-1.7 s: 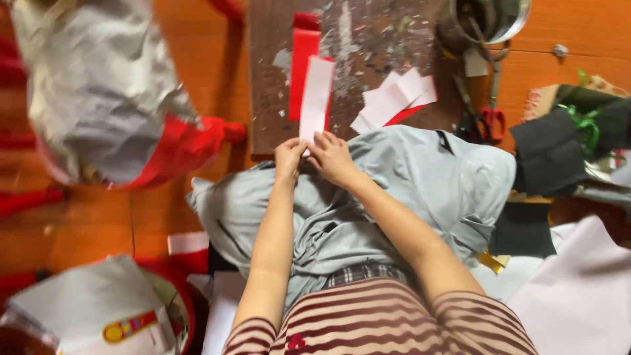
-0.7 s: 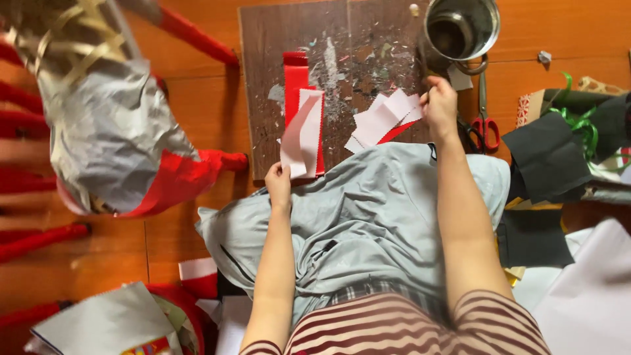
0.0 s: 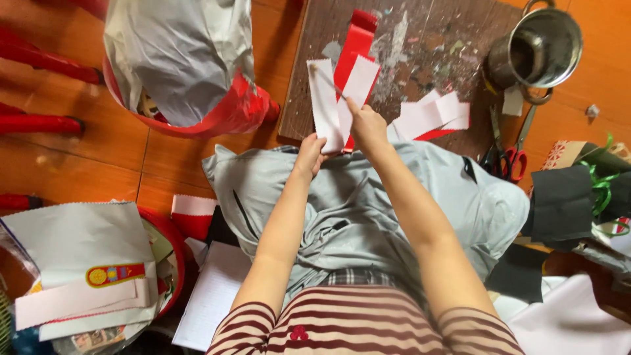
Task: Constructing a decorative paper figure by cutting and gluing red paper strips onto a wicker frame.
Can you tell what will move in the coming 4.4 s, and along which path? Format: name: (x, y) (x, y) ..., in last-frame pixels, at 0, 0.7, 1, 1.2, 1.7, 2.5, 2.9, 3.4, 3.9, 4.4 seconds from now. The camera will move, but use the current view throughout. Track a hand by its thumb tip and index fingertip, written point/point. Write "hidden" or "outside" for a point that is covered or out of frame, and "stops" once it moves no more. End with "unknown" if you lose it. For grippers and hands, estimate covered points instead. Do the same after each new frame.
thin glue brush: (333, 87) (361, 170) (345, 104) (321, 84) (320, 90) (521, 76) stops
red paper strip with white back: (324, 105) (327, 104) (325, 105) (323, 102) (322, 106) (316, 121) (307, 132) (308, 127) (288, 140) (253, 158)
left hand: (327, 139)/(333, 132) (326, 135)/(334, 133) (324, 135)/(333, 132) (323, 133)/(332, 132) (325, 136)/(334, 133) (319, 143)/(328, 139) (314, 148)/(323, 143) (304, 148)/(291, 137) (290, 139)/(291, 129) (202, 191)/(199, 185)
right hand: (359, 119)/(346, 101) (383, 203)/(376, 185) (364, 142)/(356, 121) (345, 115)/(333, 99) (343, 117)/(347, 126) (401, 129)/(396, 121) (333, 176)/(321, 169) (337, 156)/(336, 151) (336, 158)/(345, 136) (313, 140)/(310, 133)

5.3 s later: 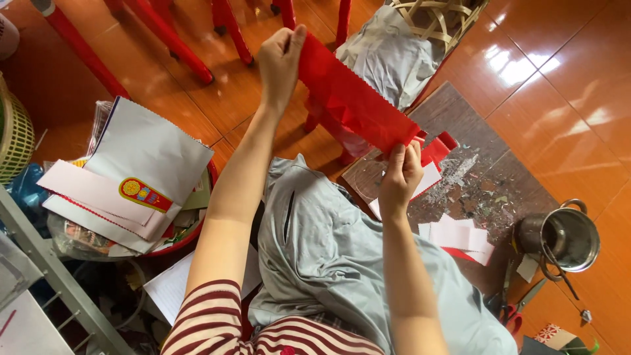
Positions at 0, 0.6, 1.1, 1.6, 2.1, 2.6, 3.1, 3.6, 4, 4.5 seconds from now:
wicker horse figure partly covered in paper: (389, 57) (389, 57) (389, 57) (389, 57) (389, 57) (389, 57) (383, 66) (381, 70) stops
red paper strip with white back: (355, 97) (358, 101) (359, 98) (356, 101) (353, 97) (345, 96) (353, 108) stops
left hand: (300, 29)/(297, 57) (332, 30)/(317, 53) (330, 33)/(324, 52) (334, 45)/(334, 59) (308, 45)/(327, 37) (329, 22)/(338, 13) (438, 12)/outside (427, 18)/outside (420, 13)/outside (418, 26)/outside
right hand: (399, 142)/(388, 143) (392, 134)/(383, 137) (392, 130)/(384, 143) (388, 130)/(401, 113) (381, 138)/(409, 119) (409, 123)/(435, 92) (459, 21)/(474, 28) (448, 28)/(463, 27) (438, 28)/(466, 34) (436, 33)/(464, 34)

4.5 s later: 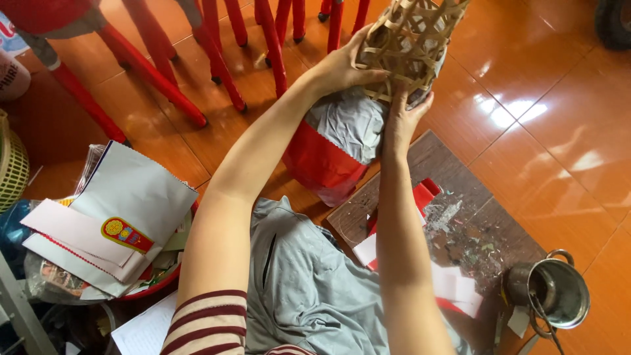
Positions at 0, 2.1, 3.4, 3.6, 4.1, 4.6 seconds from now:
wicker horse figure partly covered in paper: (350, 116) (370, 106) (375, 121) stops
red paper strip with white back: (323, 153) (335, 135) (350, 139) stops
left hand: (386, 79)/(377, 20) (372, 94)/(379, 88) (303, 207)/(298, 198) (297, 215)/(293, 206) (273, 229)/(266, 223) (267, 237)/(262, 230)
right hand: (404, 85)/(432, 86) (340, 190)/(349, 177) (334, 269)/(346, 247) (344, 265)/(356, 246) (348, 254)/(354, 242) (349, 259)/(356, 247)

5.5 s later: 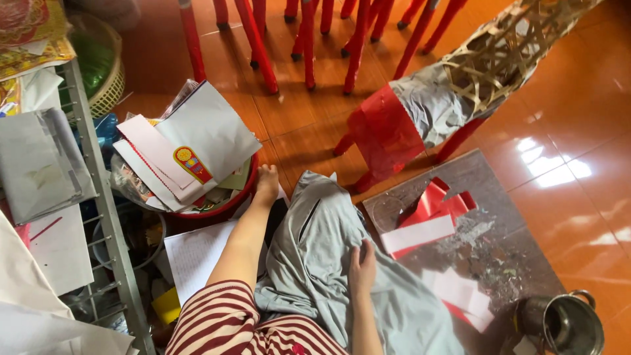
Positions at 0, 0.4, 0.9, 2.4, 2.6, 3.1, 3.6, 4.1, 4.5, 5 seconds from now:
thin glue brush: (560, 353) (560, 353) (560, 353) (560, 353) outside outside (560, 348) (539, 317) (443, 237) (438, 239)
stack of white-backed paper strips: (280, 192) (292, 185) (414, 270) (313, 249) (310, 255) (301, 270) stops
left hand: (273, 173)/(275, 167) (285, 166)/(285, 164) (382, 251)/(391, 248) (317, 199)/(317, 189) (360, 208)/(363, 194) (410, 252)/(408, 230) (406, 243)/(403, 240) (402, 234)/(402, 232) (399, 240)/(397, 238) (404, 233)/(403, 232)
right hand: (357, 247)/(366, 239) (356, 245)/(365, 237) (379, 254)/(398, 244) (341, 276)/(347, 251) (343, 276)/(349, 258) outside outside (518, 337)/(517, 327) (443, 270)/(446, 254) (430, 272)/(440, 255)

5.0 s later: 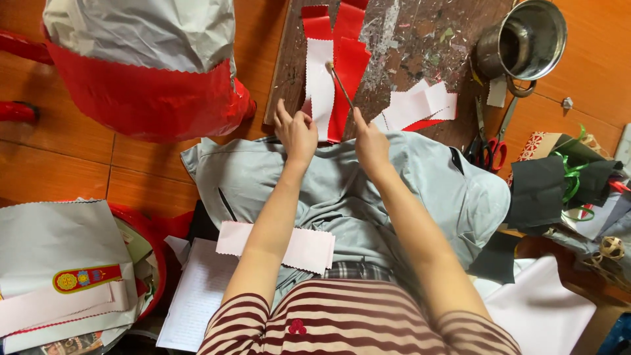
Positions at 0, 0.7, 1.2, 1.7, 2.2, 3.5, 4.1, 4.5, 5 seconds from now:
thin glue brush: (342, 89) (346, 141) (354, 158) (345, 137) (325, 164) stops
red paper strip with white back: (319, 89) (324, 82) (321, 84) (316, 88) (336, 154) (77, 86) (93, 65) (110, 61) (110, 60)
left hand: (311, 122)/(308, 123) (321, 115)/(326, 115) (317, 114)/(325, 112) (301, 97)/(318, 85) (320, 136)/(329, 143) outside outside/(45, 33) (39, 5)/(64, 31) (29, 25)/(31, 8)
right hand: (362, 128)/(356, 104) (368, 179)/(359, 162) (370, 190)/(367, 176) (363, 175)/(363, 160) (355, 169)/(357, 161) (225, 88)/(218, 110) (196, 89)/(190, 83) (198, 82)/(211, 68) (201, 72)/(220, 30)

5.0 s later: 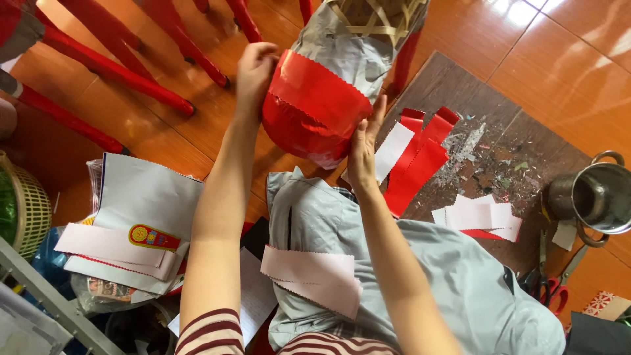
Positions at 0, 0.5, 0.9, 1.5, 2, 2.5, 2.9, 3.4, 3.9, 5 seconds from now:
thin glue brush: (401, 232) (401, 232) (401, 224) (400, 212) (414, 156) (406, 205) (393, 226) (422, 166) (427, 160) hidden
red paper strip with white back: (391, 152) (391, 152) (391, 152) (391, 152) (399, 165) (400, 164) (403, 167) (400, 166) (399, 170) (377, 180)
left hand: (275, 58)/(280, 50) (267, 81)/(286, 66) (260, 82)/(267, 92) (384, 185)/(373, 172) (381, 193)/(372, 179) (388, 190)/(394, 191) (386, 186)/(394, 186) (385, 186)/(394, 188) (383, 189)/(390, 190) (369, 195)/(377, 197)
right hand: (364, 120)/(383, 99) (346, 141)/(374, 109) (359, 159)/(389, 127) (403, 240)/(414, 222) (422, 188)/(425, 170) (418, 241)/(415, 220) (404, 264)/(401, 247) (425, 203)/(425, 181) (425, 189)/(428, 170) (449, 212)/(443, 210)

